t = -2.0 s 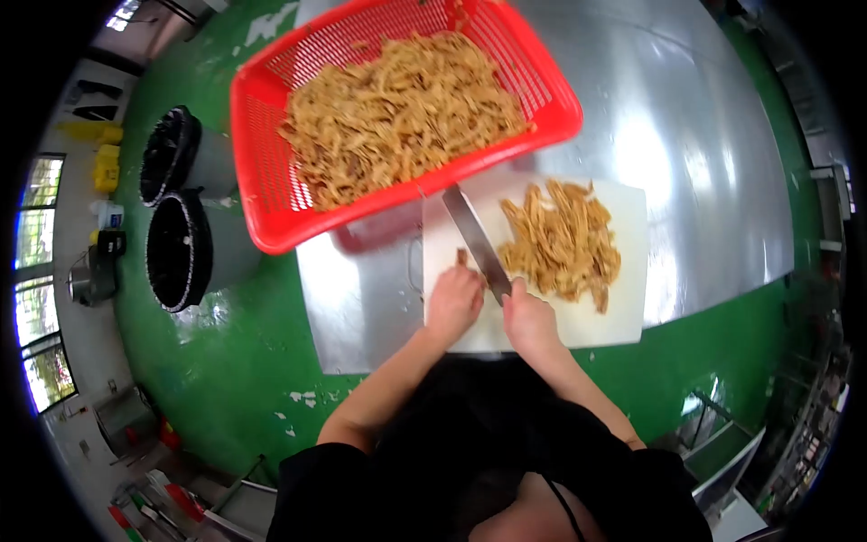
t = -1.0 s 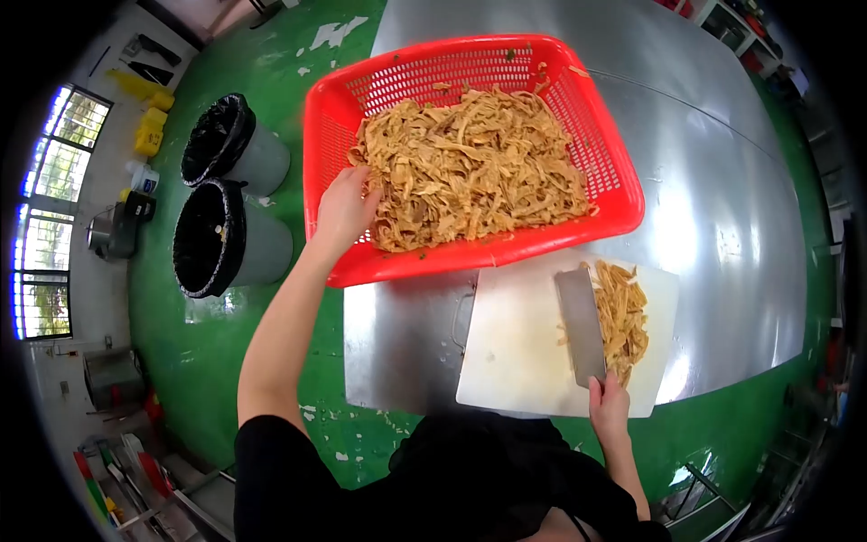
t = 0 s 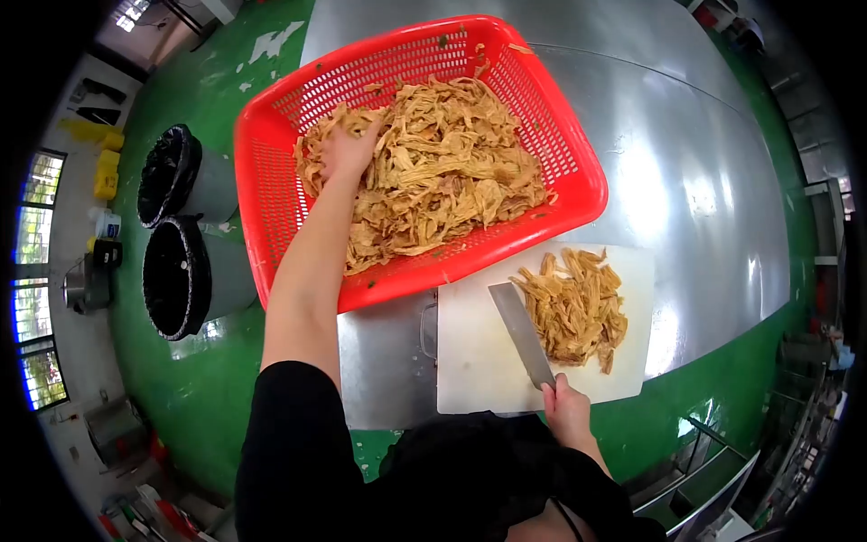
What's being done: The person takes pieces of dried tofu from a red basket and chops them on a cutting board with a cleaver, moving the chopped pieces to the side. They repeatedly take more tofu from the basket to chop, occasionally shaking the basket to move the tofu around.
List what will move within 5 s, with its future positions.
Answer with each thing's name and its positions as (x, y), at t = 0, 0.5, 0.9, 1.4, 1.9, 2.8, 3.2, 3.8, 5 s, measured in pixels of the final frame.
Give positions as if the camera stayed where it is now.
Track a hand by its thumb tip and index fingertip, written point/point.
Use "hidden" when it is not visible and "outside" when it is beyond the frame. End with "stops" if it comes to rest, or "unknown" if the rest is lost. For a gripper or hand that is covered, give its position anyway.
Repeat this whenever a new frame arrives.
steel cleaver: (523, 335) (530, 333) (531, 333) (540, 332) (528, 348) (553, 326) (523, 334) (544, 333) (531, 337)
bunch of dried tofu strips: hidden hidden hidden (435, 204) (491, 349) hidden hidden hidden hidden
bunch of dried tofu strips: hidden hidden hidden hidden hidden hidden (372, 170) (511, 317) hidden
left hand: (380, 128)/(344, 125) (462, 147)/(459, 148) (417, 190)/(402, 175) (429, 239)/(418, 234) (481, 363)/(473, 337) (350, 225)/(354, 209) (370, 178)/(360, 183) (497, 329)/(495, 297) (449, 142)/(453, 141)
right hand: (545, 386)/(555, 389) (548, 387)/(558, 389) (550, 386)/(559, 386) (554, 384)/(563, 381) (551, 406)/(561, 405) (561, 382)/(570, 382) (541, 383)/(551, 386) (553, 388)/(560, 390) (550, 389)/(560, 390)

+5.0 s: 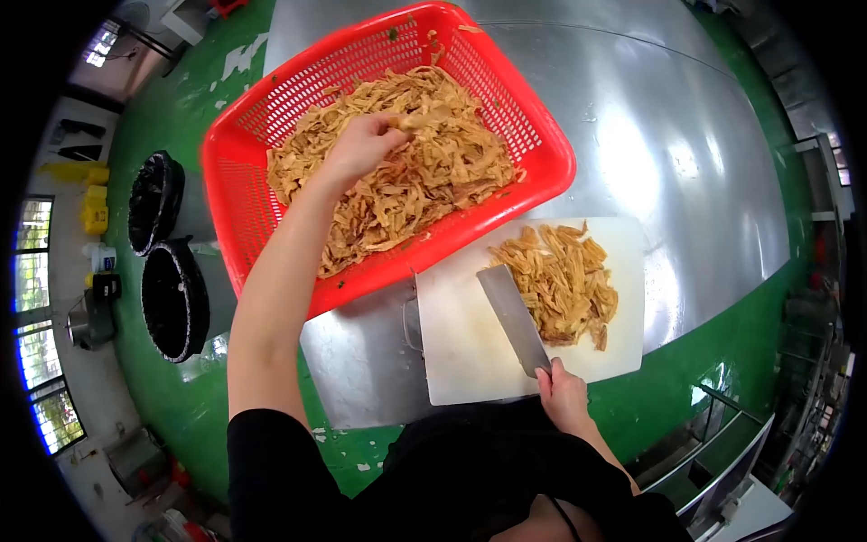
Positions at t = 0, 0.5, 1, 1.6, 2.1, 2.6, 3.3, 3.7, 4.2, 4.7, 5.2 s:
steel cleaver: (515, 320) (516, 316) (515, 317) (493, 327) (505, 334) (505, 322) (504, 319) (508, 327) stops
bunch of dried tofu strips: hidden hidden (354, 163) (469, 335) hidden hidden hidden hidden hidden hidden hidden
left hand: (403, 133)/(408, 132) (334, 167)/(333, 137) (348, 174)/(346, 165) (466, 344)/(460, 323) (407, 328)/(396, 301) (338, 242)/(317, 218) (324, 170)/(317, 155) (323, 174)/(325, 138) (297, 176)/(301, 146) (305, 208)/(305, 181) (311, 210)/(309, 185)
right hand: (539, 371)/(551, 372) (539, 366)/(550, 368) (541, 366)/(552, 368) (528, 382)/(537, 382) (532, 388)/(541, 386) (531, 374)/(542, 373) (533, 376)/(539, 377) (531, 384)/(537, 374) stops

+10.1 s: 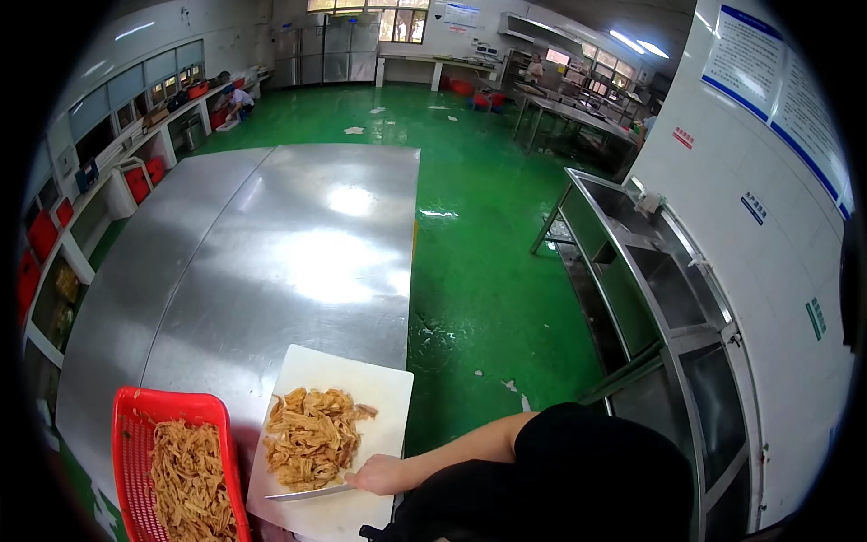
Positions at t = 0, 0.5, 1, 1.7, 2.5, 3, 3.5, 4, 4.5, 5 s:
steel cleaver: hidden hidden (319, 474) (321, 465) (318, 484) (317, 479) (301, 465) (325, 482) (322, 459) (314, 472)

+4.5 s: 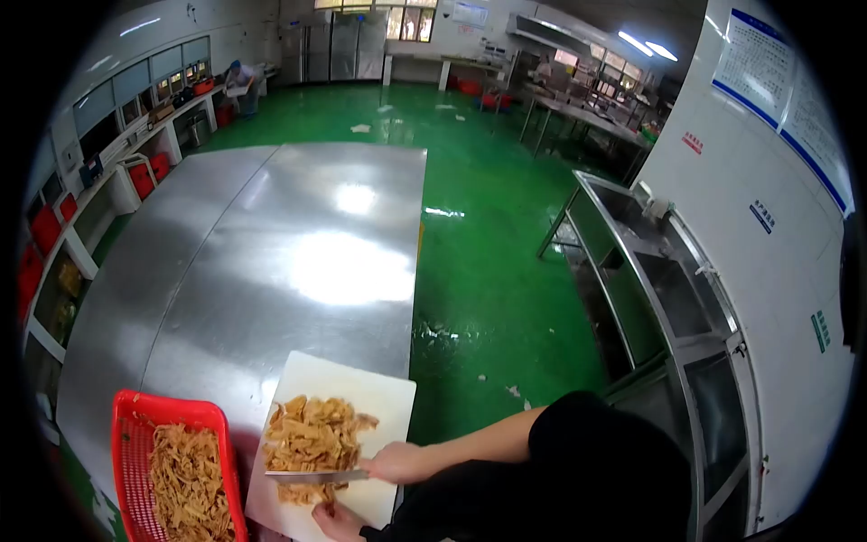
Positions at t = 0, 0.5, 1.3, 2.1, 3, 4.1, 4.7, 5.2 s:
steel cleaver: (317, 476) (310, 486) (318, 500) (321, 500) (311, 486) (293, 472) (312, 479) (311, 479)
dark-streaked dried tofu piece: hidden hidden hidden hidden hidden (210, 529) (209, 518) outside
left hand: (335, 509)/(323, 505) outside (210, 494)/(168, 478) (174, 471)/(167, 457) (317, 514)/(307, 511) (319, 512)/(311, 508) (214, 528)/(206, 527) outside/(189, 532)
right hand: (376, 476)/(375, 469) (356, 486)/(357, 478) (355, 499)/(361, 490) (362, 499)/(368, 493) (363, 491)/(366, 483) (339, 479)/(341, 470) (349, 482)/(352, 471) (348, 481)/(352, 469)

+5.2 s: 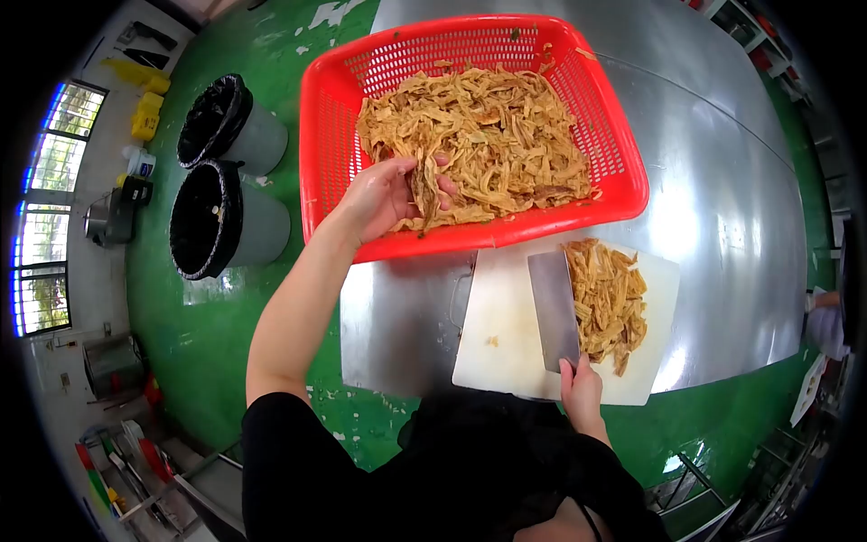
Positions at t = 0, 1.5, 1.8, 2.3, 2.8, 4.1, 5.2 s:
steel cleaver: (554, 310) (564, 334) (544, 345) (546, 348) (541, 343) (545, 336) (544, 333)
dark-streaked dried tofu piece: (425, 187) (518, 292) (514, 299) (525, 306) hidden hidden hidden
left hand: (414, 159)/(445, 163) (510, 304)/(507, 292) (506, 312)/(514, 309) (517, 321)/(527, 316) (525, 248)/(527, 226) (237, 190)/(241, 187) (497, 206)/(522, 183)
right hand: (563, 363)/(574, 362) (571, 391)/(579, 393) (558, 394)/(568, 395) (557, 393)/(565, 395) (556, 395)/(564, 397) (555, 384)/(566, 381) (550, 385)/(562, 389)

